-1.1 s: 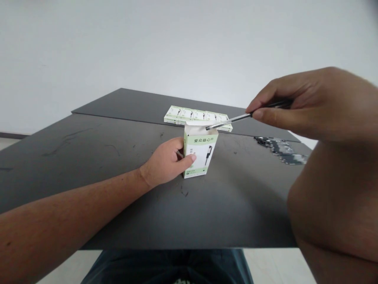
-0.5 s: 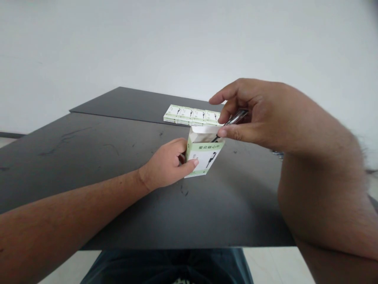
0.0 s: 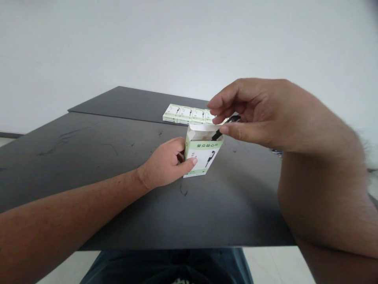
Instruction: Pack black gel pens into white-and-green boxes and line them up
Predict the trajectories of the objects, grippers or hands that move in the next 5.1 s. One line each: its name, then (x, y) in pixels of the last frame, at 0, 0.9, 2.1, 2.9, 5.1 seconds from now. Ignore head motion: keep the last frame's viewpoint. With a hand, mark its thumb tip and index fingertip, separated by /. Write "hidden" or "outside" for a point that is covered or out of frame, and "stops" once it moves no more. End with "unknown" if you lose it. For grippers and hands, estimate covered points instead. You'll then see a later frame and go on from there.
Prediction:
black gel pen: (217, 136) (206, 137) (205, 134) hidden hidden
white-and-green pen box: (203, 151) (203, 152) (197, 151) (200, 155) (145, 128)
left hand: (195, 159)/(193, 154) (195, 159)/(197, 146) (190, 152)/(189, 134) (189, 150)/(190, 128) (146, 121)/(140, 119)
right hand: (213, 134)/(208, 112) (223, 136)/(225, 123) (209, 144)/(212, 136) (216, 140)/(213, 137) (211, 143)/(209, 132)

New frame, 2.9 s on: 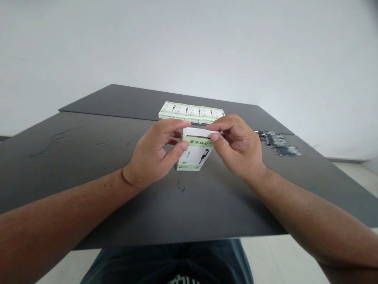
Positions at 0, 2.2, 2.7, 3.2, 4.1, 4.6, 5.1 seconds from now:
white-and-green pen box: (196, 150) (141, 126) (147, 107) (157, 107) (155, 112) (144, 129) (140, 134)
row of white-and-green pen boxes: (192, 112) (192, 112) (192, 112) (192, 112) (195, 114) (197, 133) (197, 146)
left hand: (185, 146)/(186, 124) (141, 119)/(135, 117) (152, 100)/(148, 98) (161, 107)/(157, 110) (160, 122)/(152, 112) (150, 143)/(141, 130) unknown
right hand: (211, 135)/(209, 132) (208, 140)/(205, 128) (205, 142)/(202, 131) (226, 115)/(231, 105) (219, 122)/(218, 120) (224, 141)/(224, 135) (227, 154)/(229, 140)

